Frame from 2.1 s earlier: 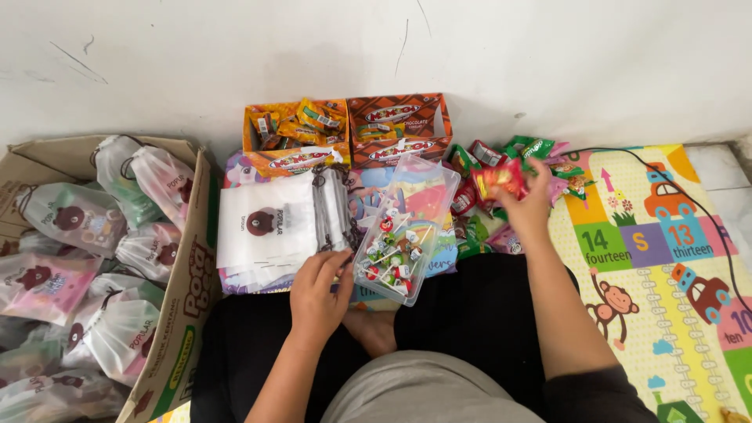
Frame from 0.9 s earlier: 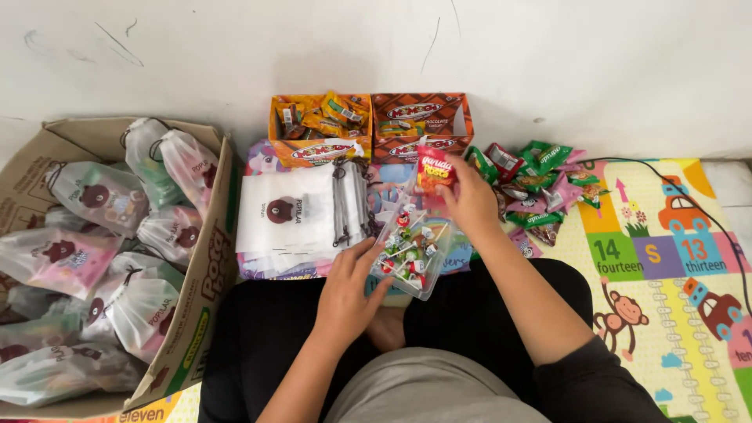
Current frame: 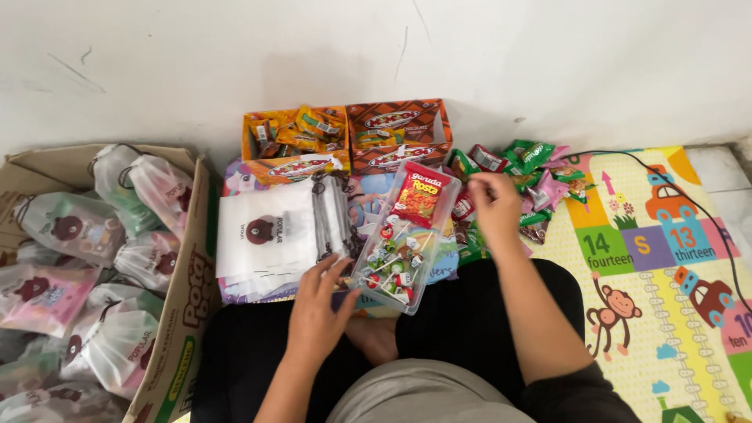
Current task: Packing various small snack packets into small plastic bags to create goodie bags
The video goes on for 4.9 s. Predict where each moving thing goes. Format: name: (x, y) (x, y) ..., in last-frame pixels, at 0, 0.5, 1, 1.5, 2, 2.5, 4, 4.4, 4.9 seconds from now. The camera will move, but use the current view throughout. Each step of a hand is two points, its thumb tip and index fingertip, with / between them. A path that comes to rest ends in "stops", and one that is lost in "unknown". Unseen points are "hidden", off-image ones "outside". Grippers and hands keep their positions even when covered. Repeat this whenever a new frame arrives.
brown panda snack packet: hidden hidden hidden hidden (496, 172) (404, 291) (413, 202) stops
orange Momogi snack packet: (317, 122) (317, 122) (317, 122) (317, 122) (317, 122) (317, 122) (317, 122) (317, 122) (304, 131)
left hand: (358, 290)/(347, 259) (367, 285)/(358, 258) (371, 291)/(368, 268) (366, 306)/(363, 283) (389, 299)/(388, 277) (396, 308)/(387, 286) (355, 302)/(353, 282) (371, 317)/(362, 288) (350, 311)/(342, 289)
right hand: (473, 182)/(472, 177) (472, 214)/(472, 208) (493, 206)/(494, 204) (453, 211)/(458, 189) (513, 192)/(531, 183) (414, 299)/(416, 272) (413, 225)/(418, 214) (331, 146)/(330, 138) (324, 134)/(317, 126)

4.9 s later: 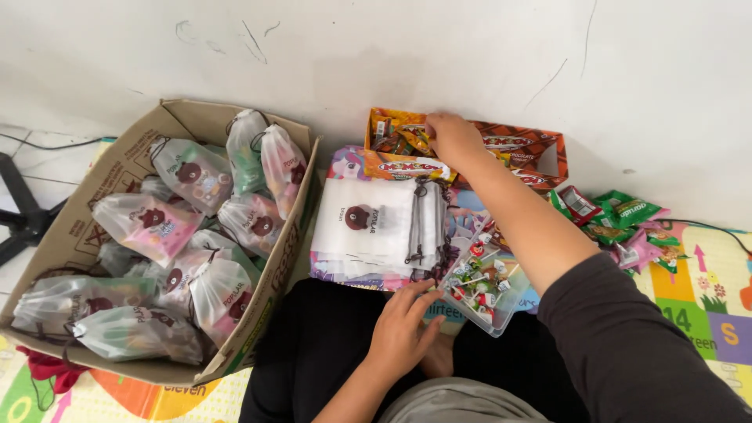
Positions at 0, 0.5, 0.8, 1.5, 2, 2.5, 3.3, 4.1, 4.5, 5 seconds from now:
orange Momogi snack packet: (418, 135) (462, 257) (504, 306) (513, 239) (507, 236) (519, 242) stops
frosted drawstring bag with bear print: (368, 219) (368, 219) (368, 219) (368, 219) (368, 219) (370, 218) (442, 261) (451, 267) (456, 272) (438, 276)
left hand: (442, 316)/(441, 293) (446, 297)/(444, 246) (483, 315)/(491, 294) (450, 292)/(441, 255) (416, 267)/(412, 244) (417, 248)/(406, 230) (460, 297)/(464, 299) (439, 297)/(449, 275) (446, 311)/(470, 286) (428, 305)/(448, 275)
right hand: (435, 142)/(432, 133) (457, 296)/(455, 292) (510, 322)/(523, 291) (509, 251)/(519, 241) (511, 246)/(520, 235) (507, 263)/(514, 253) (471, 285)/(482, 265) (484, 302)/(479, 283) (502, 301)/(496, 292) (539, 209)/(548, 186)

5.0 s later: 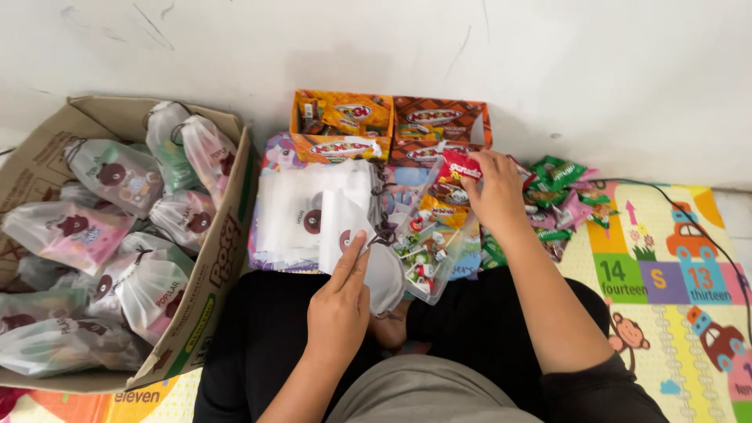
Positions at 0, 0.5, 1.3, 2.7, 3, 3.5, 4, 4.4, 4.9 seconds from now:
red Garuda Rosta snack packet: (456, 175) (480, 171) (399, 243) (396, 262) (394, 265) (401, 262) (370, 271) (358, 259) (367, 260)
brown panda snack packet: (450, 193) (450, 193) (450, 193) (450, 193) (450, 193) (450, 193) (450, 193) (451, 198) (467, 235)
frosted drawstring bag with bear print: (360, 249) (362, 226) (402, 228) (400, 264) (401, 260) (409, 259) (388, 256) (371, 241) (384, 244)
left hand: (353, 279)/(368, 247) (354, 253)/(355, 209) (442, 290)/(463, 267) (340, 245)/(338, 242) (334, 242)/(326, 235) (356, 245)/(338, 207) (360, 269)/(353, 266) (348, 262)/(337, 246) (356, 259)/(345, 247)
right hand: (465, 177)/(471, 154) (485, 175)/(501, 167) (423, 251)/(418, 256) (438, 256)/(433, 251) (435, 260)/(430, 253) (433, 267)/(426, 258) (438, 259)/(431, 248) (454, 202)/(456, 189) (471, 232)/(482, 222)

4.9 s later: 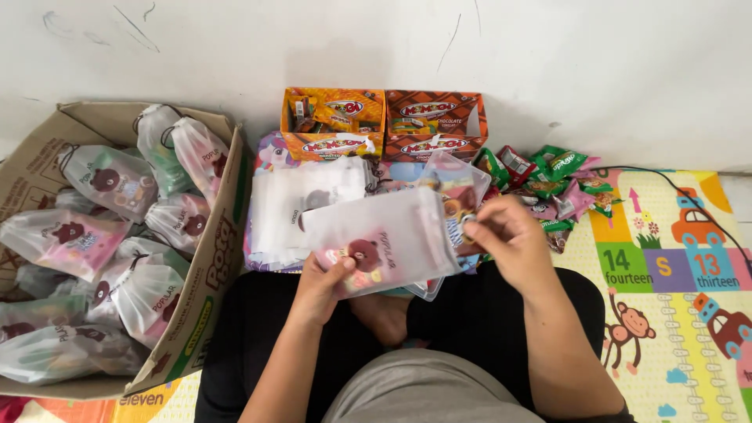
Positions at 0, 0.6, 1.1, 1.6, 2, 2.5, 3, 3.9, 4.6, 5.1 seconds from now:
red Garuda Rosta snack packet: (364, 258) (393, 268) (350, 248) (350, 262) (359, 292) hidden hidden (359, 241) (375, 227) hidden
brown panda snack packet: (463, 231) (378, 261) (330, 242) hidden hidden hidden hidden hidden hidden hidden
orange Momogi snack packet: (449, 206) (449, 206) (449, 206) (436, 198) (436, 187) (438, 278) (418, 250) hidden hidden hidden
red-wrapped lollipop: hidden hidden hidden hidden hidden hidden hidden hidden (467, 196) (425, 253)
frosted drawstring bag with bear print: (381, 242) (413, 269) (362, 246) (347, 257) (360, 292) (371, 271) (373, 258) (355, 241) (368, 224) (374, 226)
left hand: (353, 258)/(343, 246) (401, 289)/(373, 243) (339, 261)/(325, 244) (290, 263)/(314, 233) (305, 274)/(324, 232) (341, 283)/(345, 251) (357, 269)/(337, 235) (337, 223)/(338, 189) (339, 221)/(346, 193) (362, 235)/(357, 184)
right hand: (468, 229)/(479, 217) (437, 269)/(425, 254) (439, 304)/(428, 259) (442, 204)/(444, 191) (443, 209)/(448, 179) (439, 292)/(447, 277) (443, 277)/(440, 271) (441, 224)/(434, 214) (460, 207)/(469, 193) (421, 256)/(421, 240)

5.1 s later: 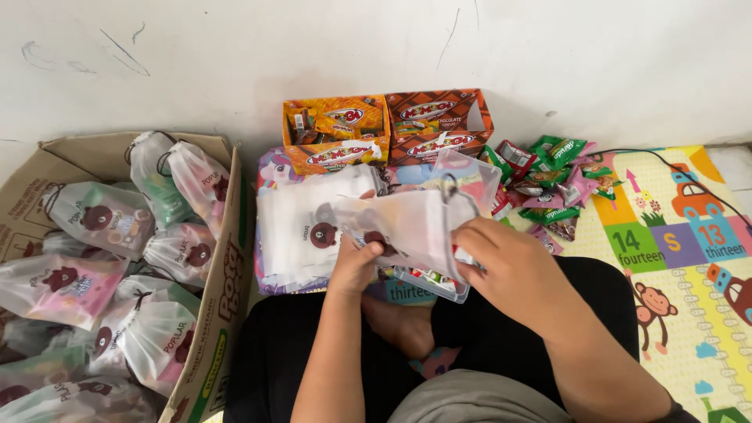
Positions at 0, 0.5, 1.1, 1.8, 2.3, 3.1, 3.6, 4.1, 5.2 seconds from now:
frosted drawstring bag with bear print: (399, 233) (416, 225) (448, 203) (456, 234) (462, 237) (457, 236) (453, 241) (455, 261) (442, 245)
left hand: (386, 244)/(371, 192) (397, 231)/(386, 205) (418, 241)/(408, 218) (423, 220)/(415, 211) (382, 215)/(387, 217) (315, 232)/(327, 235) (317, 235)/(331, 230) (455, 290)/(428, 228) (461, 300)/(415, 230)
right hand: (456, 257)/(456, 240) (470, 241)/(474, 224) (509, 208)/(501, 182) (493, 215)/(491, 214) (532, 203)/(514, 194) (591, 190)/(571, 182) (457, 262)/(455, 211) (459, 239)/(458, 223) (444, 285)/(441, 253)

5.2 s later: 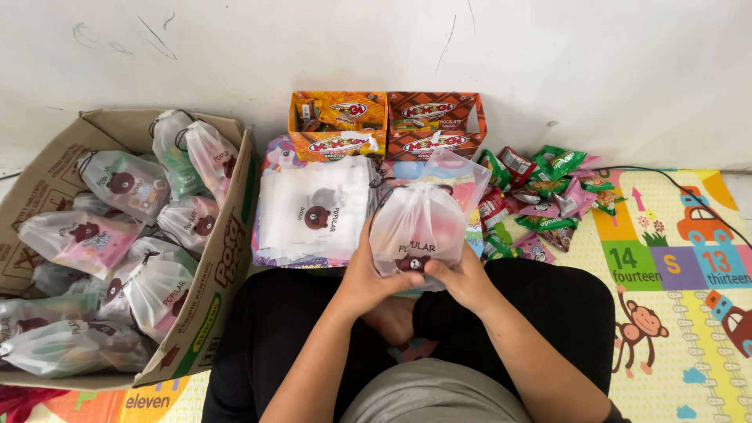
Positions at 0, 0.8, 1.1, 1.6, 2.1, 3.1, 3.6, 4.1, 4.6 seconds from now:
frosted drawstring bag with bear print: (417, 231) (429, 258) (428, 258) (426, 262) (431, 266) (439, 287) (444, 297) (215, 229) (112, 282)
left hand: (425, 282)/(393, 215) (424, 291)/(403, 242) (426, 296)/(410, 245) (418, 297)/(409, 244) (420, 302)/(410, 249) (420, 327)/(421, 272) (426, 338)/(432, 279) (242, 263)/(229, 236) (145, 293)/(56, 314)
right hand: (415, 269)/(418, 240) (417, 278)/(435, 239) (426, 281)/(435, 232) (454, 264)/(453, 227) (445, 252)/(451, 234) (578, 151)/(552, 178) (592, 111)/(566, 155) (525, 176)/(525, 161) (557, 201)/(554, 200)

